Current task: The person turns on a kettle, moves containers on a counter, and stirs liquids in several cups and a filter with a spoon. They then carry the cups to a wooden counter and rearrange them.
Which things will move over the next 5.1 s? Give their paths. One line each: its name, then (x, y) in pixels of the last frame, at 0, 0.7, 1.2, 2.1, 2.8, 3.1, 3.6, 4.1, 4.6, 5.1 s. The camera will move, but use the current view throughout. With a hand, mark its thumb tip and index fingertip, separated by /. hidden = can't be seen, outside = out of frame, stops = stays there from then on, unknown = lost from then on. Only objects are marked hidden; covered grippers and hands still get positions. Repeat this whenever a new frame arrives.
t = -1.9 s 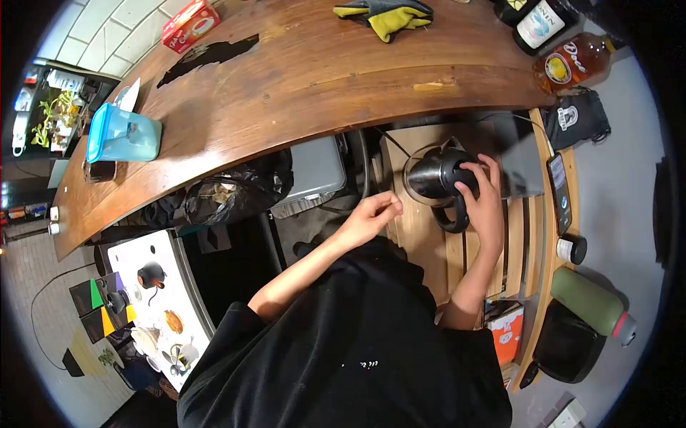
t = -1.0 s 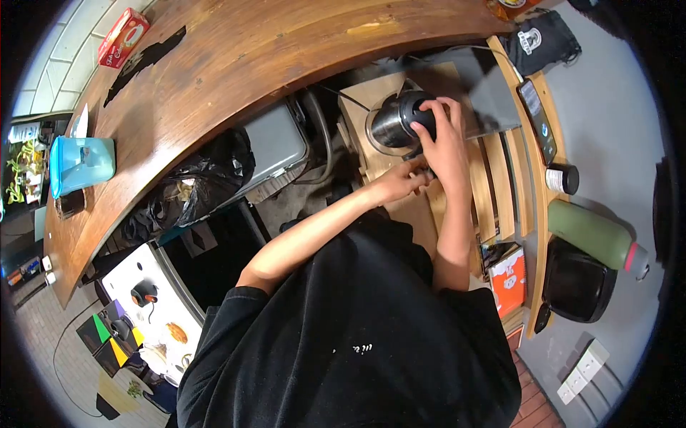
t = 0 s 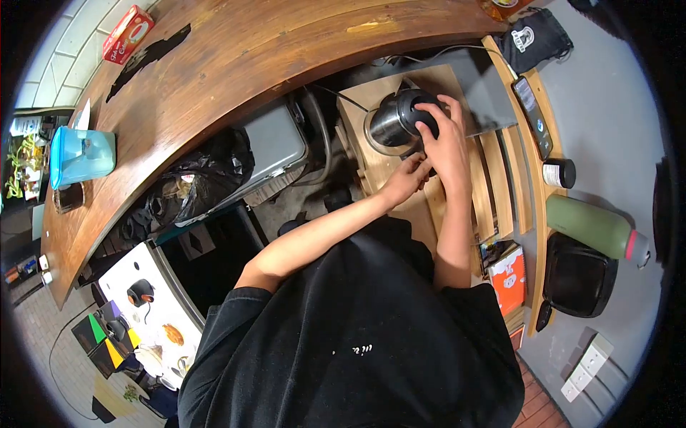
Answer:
black mug: hidden hidden (229, 395) (229, 395) (229, 395) (229, 395) (229, 396) (230, 397) (226, 414) outside
left hand: (431, 161)/(433, 166) (306, 170)/(319, 183) (178, 301)/(198, 288) (205, 390)/(206, 388) (250, 415)/(250, 415) (253, 408)/(256, 420) (248, 406)/(247, 417) stops
right hand: (422, 124)/(422, 105) (319, 159)/(310, 148) (199, 287)/(176, 272) (187, 382)/(190, 376) (226, 405)/(226, 402) (234, 412)/(225, 412) (239, 399)/(222, 402) (238, 399)/(223, 401) (233, 415)/(219, 417) outside

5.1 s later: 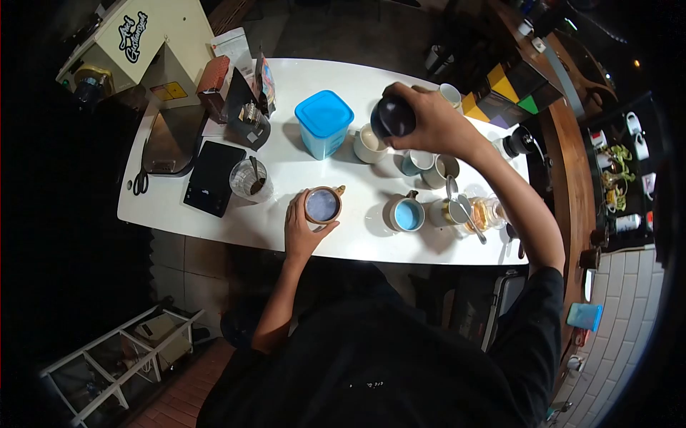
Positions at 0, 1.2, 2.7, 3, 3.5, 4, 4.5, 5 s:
black mug: (393, 117) (355, 90) hidden hidden (359, 92) stops
plastic container with blue lid: (324, 124) (324, 124) (317, 84) (479, 106) (600, 324) (575, 367) (573, 356) (572, 354)
left hand: (336, 223)/(306, 191) (338, 223)/(306, 191) (352, 245)/(308, 219) (414, 271)/(386, 218) (523, 315)/(527, 296) (551, 357)/(555, 343) (551, 352)/(552, 338) (554, 348)/(551, 333)
right hand: (391, 141)/(390, 98) (357, 104)/(350, 81) (338, 97)/(289, 63) (512, 155)/(489, 40) (594, 347)/(622, 312) (573, 375)/(593, 355) (572, 363)/(590, 346) (576, 361)/(595, 348)

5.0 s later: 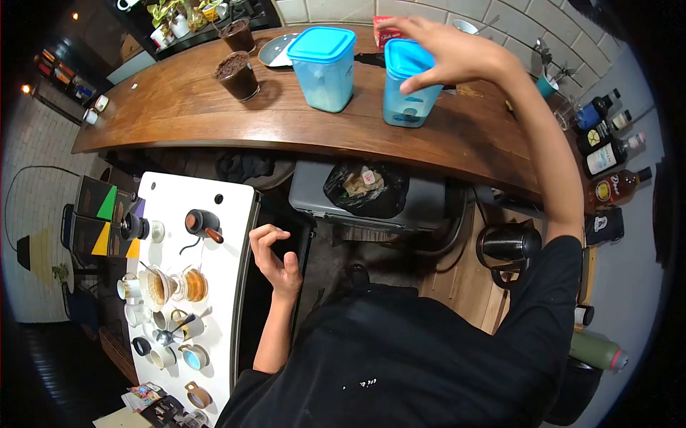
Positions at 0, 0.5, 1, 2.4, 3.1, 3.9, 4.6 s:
brown mug: (198, 396) (198, 396) (198, 396) (191, 393) (172, 388) stops
pale mug with blue drink: (194, 356) (194, 356) (194, 356) (163, 388) (141, 382) (153, 376) (151, 374)
left hand: (295, 252)/(284, 235) (213, 331)/(215, 312) outside/(200, 424) (195, 390)/(182, 400) (173, 383)/(168, 398) (183, 386)/(177, 402) (181, 402)/(172, 407)
right hand: (410, 93)/(385, 32) (256, 302)/(220, 284) (182, 401)/(170, 395) (170, 397)/(149, 387) (148, 385)/(136, 384) (159, 376)/(149, 379) (130, 384)/(123, 385)

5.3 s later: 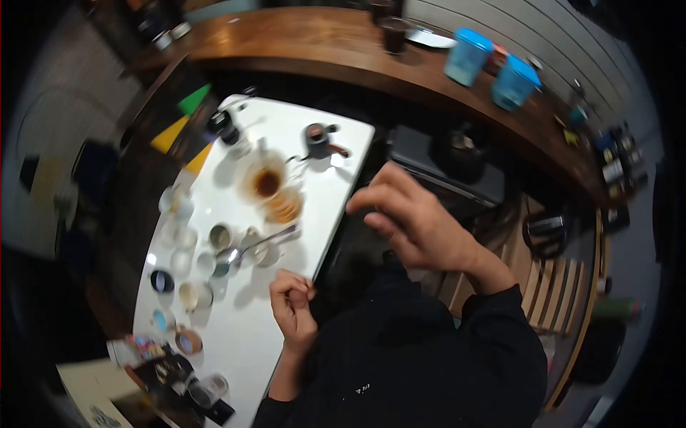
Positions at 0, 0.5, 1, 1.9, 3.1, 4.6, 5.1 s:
long metal spoon: (255, 244) (255, 244) (255, 244) (254, 245) (168, 346) (176, 355) (170, 351)
left hand: (306, 290)/(309, 285) (493, 148)/(484, 164) (416, 155)/(423, 174) (223, 369)/(240, 372) (229, 362)/(211, 364) (213, 348)/(192, 357) unknown
right hand: (362, 228)/(361, 206) (569, 82)/(565, 86) (431, 152)/(434, 158) (276, 233)/(267, 236) (168, 347)/(164, 349) (175, 356)/(170, 358) (168, 353)/(164, 353)

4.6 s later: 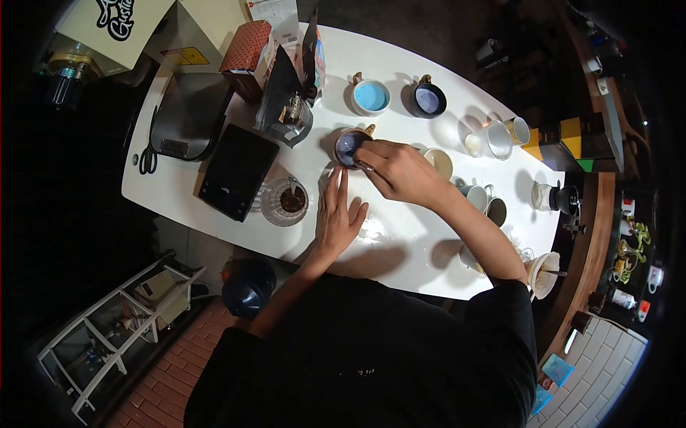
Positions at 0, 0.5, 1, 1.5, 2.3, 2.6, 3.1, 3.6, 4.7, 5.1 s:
long metal spoon: (362, 162) (365, 148) (366, 150) (405, 93) (391, 89) (390, 85) (387, 83) (386, 81) (435, 70) (454, 91)
right hand: (370, 170)/(363, 160) (373, 157)/(366, 143) (377, 158)/(367, 145) (416, 98)/(412, 93) (395, 95)/(391, 90) (390, 89)/(386, 84) (387, 86)/(384, 81) (384, 85)/(381, 81) (449, 70)/(443, 67) (461, 99)/(455, 89)

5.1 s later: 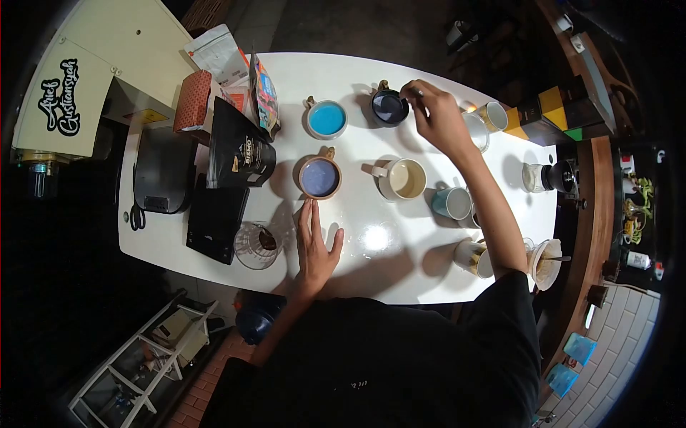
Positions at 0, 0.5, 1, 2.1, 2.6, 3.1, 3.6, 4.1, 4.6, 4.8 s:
long metal spoon: (405, 96) (403, 103) (399, 97) (401, 91) (404, 90) (426, 100) (500, 152) (507, 366) (511, 425) outside
left hand: (340, 230)/(314, 201) (339, 230)/(314, 201) (338, 230)/(314, 202) (338, 231)/(315, 202) (337, 230)/(314, 202) (335, 230)/(319, 212) (339, 238)/(331, 227) (401, 321)/(398, 320) (489, 401)/(483, 399) (498, 394)/(493, 393)
right hand: (416, 103)/(407, 94) (410, 108)/(403, 101) (405, 103)/(399, 96) (402, 95)/(402, 90) (408, 96)/(406, 92) (432, 109)/(428, 101) (536, 179)/(521, 165) (524, 384)/(517, 376) outside outside

